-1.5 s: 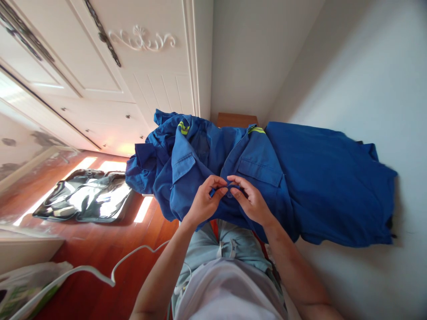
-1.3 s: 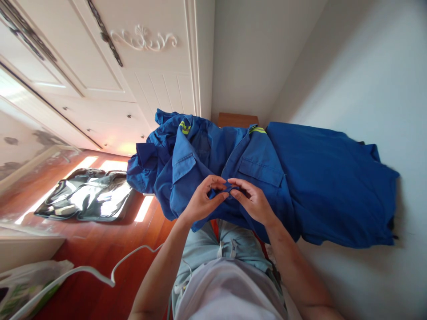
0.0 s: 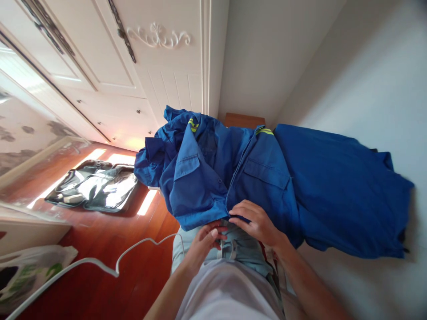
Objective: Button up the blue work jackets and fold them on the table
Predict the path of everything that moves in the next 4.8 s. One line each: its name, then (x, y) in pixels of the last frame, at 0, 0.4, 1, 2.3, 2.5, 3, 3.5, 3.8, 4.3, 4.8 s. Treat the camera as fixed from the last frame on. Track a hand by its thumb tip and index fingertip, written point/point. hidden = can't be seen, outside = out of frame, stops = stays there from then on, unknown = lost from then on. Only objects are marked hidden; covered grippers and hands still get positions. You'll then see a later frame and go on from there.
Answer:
left hand: (215, 228)/(221, 225) (213, 215)/(209, 214) (226, 227)/(224, 245) (219, 175)/(218, 179) (222, 175)/(221, 179) (222, 178)/(220, 173) (227, 177)/(225, 170) (229, 175)/(226, 169) (230, 177)/(228, 171) (232, 175)/(229, 171)
right hand: (231, 221)/(227, 215) (231, 209)/(227, 198) (229, 191)/(225, 186) (237, 183)/(241, 175) (235, 182)/(237, 172) (226, 169)/(231, 179) (236, 174)/(239, 184) (234, 176)/(235, 185) (236, 177)/(229, 179) (233, 176)/(231, 172)

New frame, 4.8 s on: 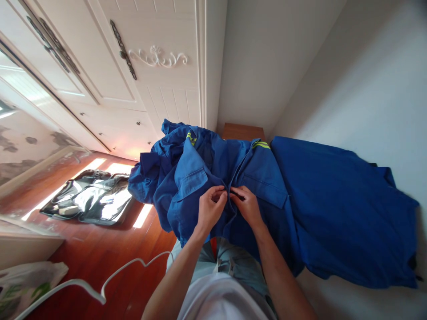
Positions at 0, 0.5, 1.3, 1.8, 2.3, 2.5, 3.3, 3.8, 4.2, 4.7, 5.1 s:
left hand: (227, 193)/(225, 188) (226, 192)/(224, 186) (229, 193)/(229, 189) (227, 190)/(231, 182) (228, 190)/(230, 184) (227, 190)/(232, 185) (228, 191)/(230, 187) (227, 189)/(228, 188) (227, 190)/(227, 189) (212, 176)/(213, 174) (204, 172)/(204, 173)
right hand: (229, 193)/(227, 188) (228, 194)/(226, 188) (231, 194)/(229, 191) (231, 193)/(228, 190) (233, 190)/(231, 190) (233, 190)/(231, 190) (233, 187)/(229, 191) (231, 191)/(227, 193) (232, 189)/(231, 192) (234, 197)/(234, 200) (236, 172)/(233, 172)

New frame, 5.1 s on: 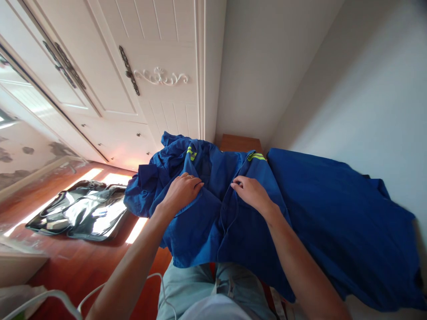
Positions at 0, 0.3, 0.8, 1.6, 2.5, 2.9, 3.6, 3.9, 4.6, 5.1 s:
blue work jacket with yellow reflective stripes: (223, 206) (222, 206) (224, 206) (228, 203) (230, 205) (231, 207) stops
left hand: (203, 184)/(203, 185) (200, 186)/(207, 190) (195, 187)/(203, 188) (212, 177)/(217, 178) (221, 184)/(224, 183) (228, 187)/(232, 180) (228, 185)/(232, 182) (229, 185)/(231, 181) (229, 187)/(231, 180) (231, 191)/(231, 178)
right hand: (234, 184)/(231, 184) (235, 180)/(227, 180) (239, 186)/(235, 184) (237, 177)/(233, 180) (242, 187)/(242, 187) (238, 187)/(234, 189) (235, 187)/(233, 186) (235, 187)/(234, 186) (233, 188)/(231, 183) (232, 188)/(228, 186)

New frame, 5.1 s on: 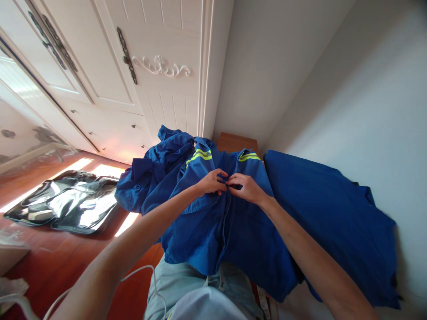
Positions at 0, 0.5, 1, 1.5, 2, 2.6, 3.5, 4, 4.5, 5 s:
right hand: (229, 188)/(224, 186) (229, 189)/(224, 187) (229, 190)/(224, 188) (231, 191)/(224, 180) (232, 190)/(227, 183) (230, 189)/(227, 186) (232, 190)/(233, 190) stops

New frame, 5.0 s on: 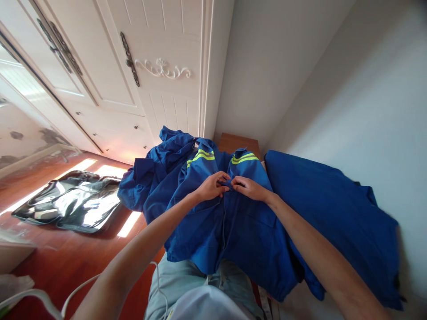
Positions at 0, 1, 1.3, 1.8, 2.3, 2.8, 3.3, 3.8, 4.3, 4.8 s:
left hand: (230, 189)/(230, 181) (227, 189)/(228, 184) (227, 188)/(229, 183) (228, 189)/(230, 183) (213, 176)/(214, 171) (213, 176)/(210, 172) (212, 170)/(213, 170) (229, 170)/(229, 166) stops
right hand: (233, 187)/(233, 189) (232, 187)/(232, 190) (231, 184)/(231, 188) (230, 191)/(231, 191) (235, 180)/(236, 178) (228, 170)/(223, 164) (231, 166)/(229, 168) (237, 166)/(231, 168) (231, 169)/(228, 170) (231, 171)/(227, 166)

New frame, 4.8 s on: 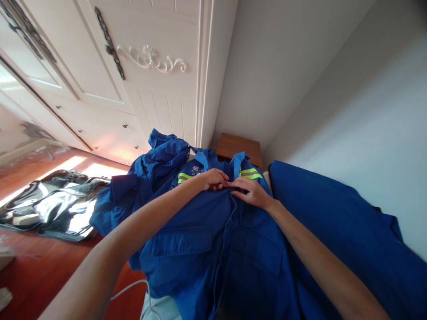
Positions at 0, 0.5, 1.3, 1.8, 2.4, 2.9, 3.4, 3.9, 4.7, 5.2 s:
left hand: (230, 186)/(228, 180) (227, 186)/(230, 177) (228, 191)/(230, 195) (229, 191)/(230, 190) (230, 196)/(228, 193) (230, 197)/(227, 193) (230, 199)/(228, 196) (229, 198)/(227, 195) (229, 201)/(227, 197) (229, 200)/(226, 188)

